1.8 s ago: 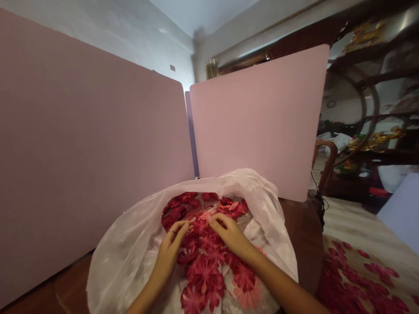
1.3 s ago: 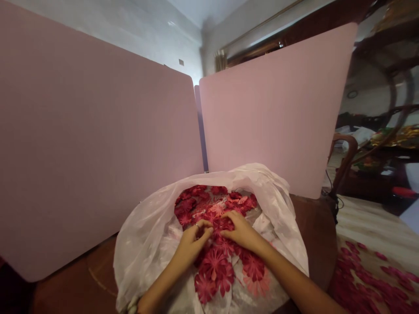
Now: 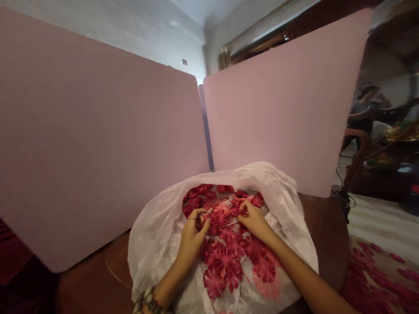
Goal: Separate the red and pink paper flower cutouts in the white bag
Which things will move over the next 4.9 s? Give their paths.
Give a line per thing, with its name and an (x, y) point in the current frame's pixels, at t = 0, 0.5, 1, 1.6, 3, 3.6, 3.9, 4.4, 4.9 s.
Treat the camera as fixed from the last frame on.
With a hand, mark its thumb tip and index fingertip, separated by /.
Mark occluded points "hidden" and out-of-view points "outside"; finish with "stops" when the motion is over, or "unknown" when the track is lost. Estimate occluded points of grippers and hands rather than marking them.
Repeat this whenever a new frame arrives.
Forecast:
stack of red paper flower cutouts: (221, 220) (225, 220) (229, 222) (227, 227) (217, 218) (217, 225) (220, 224) (218, 218) (219, 219)
left hand: (210, 218)/(208, 214) (214, 220)/(210, 223) (219, 222)/(219, 224) (217, 221)/(216, 216) (211, 218)/(206, 218) (224, 232)/(216, 231) (221, 228)/(219, 229) (216, 221)/(218, 226) (215, 222)/(213, 225)
right hand: (239, 215)/(238, 212) (235, 202)/(232, 213) (239, 210)/(231, 209) (233, 218)/(237, 208) (222, 218)/(225, 219) (221, 229)/(221, 226) (221, 224)/(223, 222) (220, 222)/(222, 220) (219, 224)/(225, 231)

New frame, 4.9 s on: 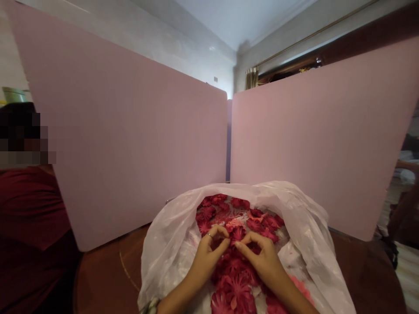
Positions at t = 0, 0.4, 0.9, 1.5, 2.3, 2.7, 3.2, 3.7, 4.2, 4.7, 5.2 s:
stack of red paper flower cutouts: (236, 236) (238, 239) (235, 241) (238, 242) (233, 236) (232, 236) (236, 246) (236, 248) (235, 249) (237, 249) (234, 242)
left hand: (232, 239)/(228, 241) (239, 246)/(233, 242) (233, 241)/(229, 244) (236, 246)/(238, 248) (222, 228)/(220, 233) (223, 227)/(221, 234) (235, 242)/(236, 249) (236, 245)/(234, 252) (237, 246)/(232, 253) (235, 244)/(234, 252) (228, 236)/(228, 242)
right hand: (235, 242)/(241, 252) (236, 243)/(241, 252) (234, 243)/(243, 254) (234, 252)/(239, 254) (240, 244)/(252, 248) (249, 245)/(244, 234) (237, 246)/(234, 240) (236, 248)/(233, 243) (237, 243)/(236, 245) (235, 241)/(240, 250) (235, 246)/(242, 255)

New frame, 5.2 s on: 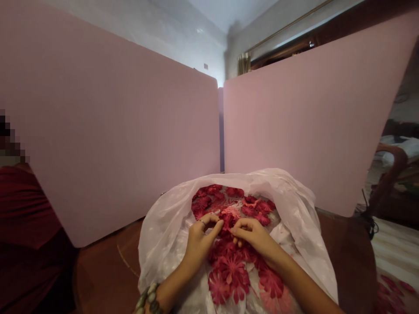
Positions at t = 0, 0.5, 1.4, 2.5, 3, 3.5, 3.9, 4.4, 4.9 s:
stack of red paper flower cutouts: (228, 227) (232, 237) (227, 230) (231, 237) (228, 228) (227, 232) (225, 231) (226, 231) (228, 234)
red paper flower cutout: (225, 221) (217, 216) hidden hidden hidden hidden hidden hidden hidden
left hand: (222, 222)/(222, 227) (211, 212)/(212, 214) (224, 227)/(224, 231) (209, 210)/(204, 205) (226, 222)/(225, 220) (228, 227)/(227, 223) (226, 223)/(226, 221) (227, 224)/(227, 223) (231, 227)/(230, 232)
right hand: (228, 230)/(235, 238) (230, 226)/(244, 232) (229, 223)/(231, 239) (228, 229)/(237, 232) (231, 223)/(232, 221) (233, 229)/(222, 218) (230, 232)/(223, 219) (228, 235)/(224, 227) (231, 230)/(228, 234)

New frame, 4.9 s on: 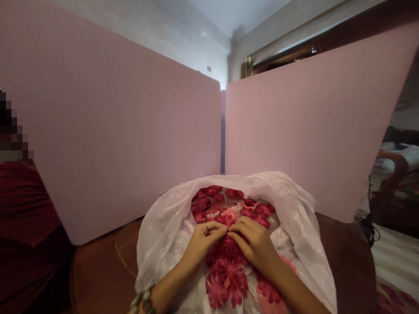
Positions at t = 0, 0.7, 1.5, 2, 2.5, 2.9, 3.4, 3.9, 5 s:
stack of red paper flower cutouts: (227, 236) (226, 245) (225, 235) (224, 244) (222, 223) (222, 234) (224, 233) (223, 233) (228, 232)
left hand: (230, 229)/(229, 234) (204, 209)/(205, 210) (226, 228)/(224, 228) (204, 209)/(201, 209) (217, 217)/(213, 214) (227, 228)/(222, 225) (228, 229)/(223, 227) (221, 223)/(217, 218) (226, 227)/(221, 224)
right hand: (230, 232)/(228, 236) (229, 236)/(226, 243) (232, 232)/(227, 238) (229, 238)/(225, 247) (234, 228)/(226, 228) (227, 235)/(219, 228) (229, 238)/(222, 239) (236, 231)/(231, 239) (237, 218)/(237, 219)

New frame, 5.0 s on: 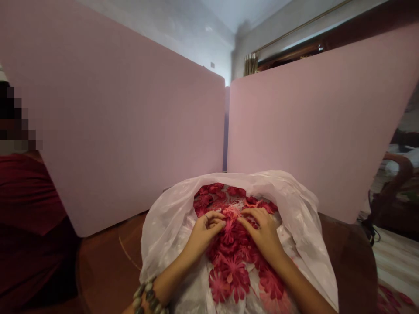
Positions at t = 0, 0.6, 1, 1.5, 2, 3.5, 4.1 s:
stack of red paper flower cutouts: (231, 229) (226, 230) (224, 231) (226, 233) stops
right hand: (240, 216)/(240, 216) (230, 234)/(220, 225) (229, 235)/(221, 228) (227, 237)/(222, 231) (230, 234)/(223, 226) (229, 237)/(221, 228) (230, 233)/(223, 225)

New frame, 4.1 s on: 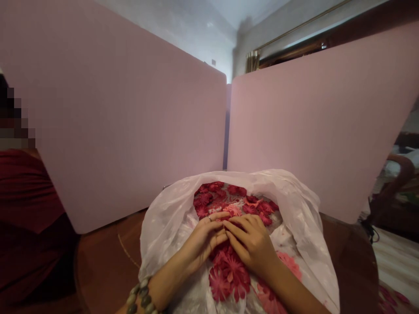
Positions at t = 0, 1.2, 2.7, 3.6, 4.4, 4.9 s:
stack of red paper flower cutouts: (226, 234) (230, 233) (230, 223) (228, 225) (228, 225) (235, 234)
left hand: (226, 224)/(228, 215) (234, 230)/(234, 220) (230, 223)/(225, 209) (234, 229)/(229, 217) (235, 230)/(230, 219) (240, 237)/(236, 226)
right hand: (231, 232)/(223, 223) (234, 234)/(228, 234) (251, 208)/(254, 203) (236, 225)/(226, 215) (234, 226)/(228, 221) (242, 221)/(236, 226)

